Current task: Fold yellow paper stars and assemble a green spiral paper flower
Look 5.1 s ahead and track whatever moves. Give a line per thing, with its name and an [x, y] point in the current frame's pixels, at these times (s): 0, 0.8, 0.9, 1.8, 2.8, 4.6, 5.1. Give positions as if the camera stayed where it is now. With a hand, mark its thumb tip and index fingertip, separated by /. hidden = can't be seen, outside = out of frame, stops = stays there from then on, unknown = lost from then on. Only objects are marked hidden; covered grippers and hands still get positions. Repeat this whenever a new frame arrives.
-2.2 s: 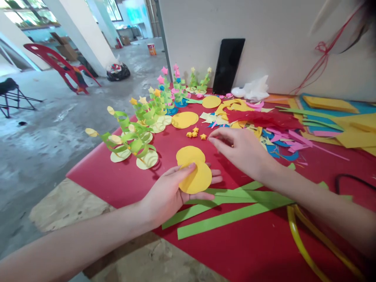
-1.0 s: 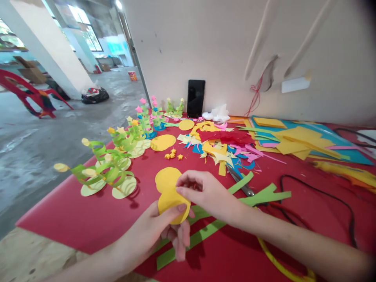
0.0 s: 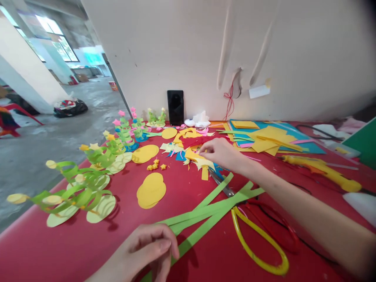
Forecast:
short yellow paper strip: [205, 171] [203, 166] [201, 170] [190, 181] [172, 209] [204, 158] [204, 158]
long folded yellow paper strip: hidden hidden hidden hidden hidden [266, 133] [236, 136]
left hand: [175, 237]/[175, 260] [178, 239]/[176, 260] [178, 239]/[176, 260] [177, 239]/[177, 261] [170, 220]/[172, 230] unknown
right hand: [201, 157]/[198, 159] [216, 180]/[211, 187] [214, 185]/[209, 193] [196, 188]/[199, 190] [176, 196]/[184, 200] [272, 129]/[268, 127] [248, 128]/[237, 125]

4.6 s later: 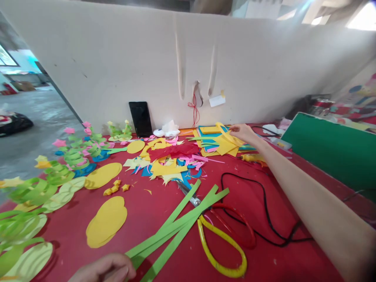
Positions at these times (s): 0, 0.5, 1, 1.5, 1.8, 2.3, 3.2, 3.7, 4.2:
long folded yellow paper strip: [227, 136] [191, 147] [154, 242] [136, 229] outside [155, 248] [135, 267] outside [134, 219]
scissors with yellow and red handles: [207, 217] [207, 217] [207, 217] [207, 217] [207, 217] [207, 217] [243, 227] [211, 229] [248, 205]
bunch of green paper strips: [179, 222] [179, 222] [179, 222] [179, 222] [179, 222] [179, 222] [181, 236] [156, 220] [144, 223]
right hand: [230, 133]/[228, 131] [200, 138]/[191, 136] [150, 228]/[138, 228] [161, 215]/[153, 228] [156, 207]/[155, 213] [196, 194]/[193, 194] [246, 234]/[224, 208] [211, 225]/[198, 175] [255, 224]/[252, 218]

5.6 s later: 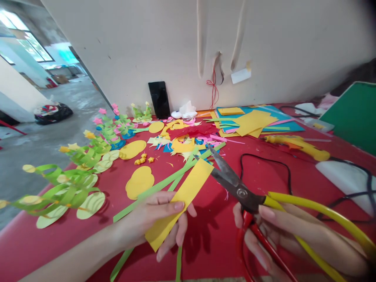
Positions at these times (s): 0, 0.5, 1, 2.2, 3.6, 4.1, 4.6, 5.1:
long folded yellow paper strip: [180, 204] [181, 205] [181, 189] [160, 216] stops
wide yellow paper strip: hidden hidden hidden hidden [191, 182] [184, 188] [187, 184] [191, 180]
scissors with yellow and red handles: [258, 205] [262, 205] [267, 182] [266, 186] stops
bunch of green paper strips: [170, 182] [170, 182] [173, 186] [182, 174] [152, 210] stops
left hand: [185, 204]/[194, 217] [186, 204]/[195, 217] [171, 202]/[171, 206] [175, 191]/[186, 183] [170, 181]/[165, 170] [171, 190]/[171, 195] [165, 185]/[170, 192] [164, 182]/[159, 201]
right hand: [253, 208]/[227, 209] [253, 204]/[279, 264] [261, 181]/[267, 183] unknown

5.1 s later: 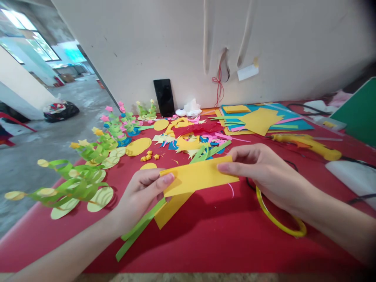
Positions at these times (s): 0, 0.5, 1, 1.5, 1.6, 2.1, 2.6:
wide yellow paper strip: [199, 176] [188, 188] [190, 190] [194, 189] [201, 219] [210, 255] [208, 196]
right hand: [219, 164]/[231, 174] [209, 186]/[221, 189] [207, 184]/[224, 189] [214, 197]/[226, 198] [218, 224]/[224, 220] [202, 230]/[201, 246] [216, 173]/[215, 185]

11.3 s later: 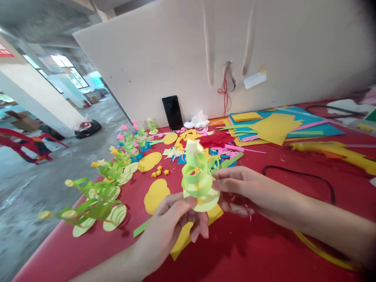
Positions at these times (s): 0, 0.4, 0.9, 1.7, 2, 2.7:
green spiral paper flower with star: [198, 179] [201, 176] [204, 174] [204, 174] [210, 181] [232, 206]
left hand: [198, 195]/[206, 222] [197, 195]/[208, 210] [197, 194]/[208, 214] [199, 195]/[201, 208] [205, 199]/[209, 210] [226, 225]/[229, 246]
right hand: [210, 186]/[218, 197] [213, 186]/[217, 197] [212, 180]/[219, 198] [227, 160]/[222, 158] [222, 178]/[215, 163] [240, 211]/[241, 211]

